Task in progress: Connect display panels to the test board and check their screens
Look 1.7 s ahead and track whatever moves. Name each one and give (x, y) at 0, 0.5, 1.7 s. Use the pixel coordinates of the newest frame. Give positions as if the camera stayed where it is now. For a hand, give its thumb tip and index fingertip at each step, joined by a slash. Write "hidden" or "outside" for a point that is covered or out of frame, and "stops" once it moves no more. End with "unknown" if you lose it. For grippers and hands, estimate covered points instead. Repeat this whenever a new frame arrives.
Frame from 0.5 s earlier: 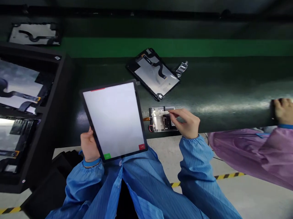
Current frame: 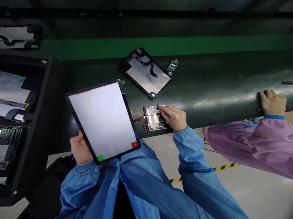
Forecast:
black-framed tablet display panel: hidden (115, 153) (107, 130)
right hand: (162, 109)/(158, 108) (128, 122)/(120, 123) (126, 129)/(126, 131)

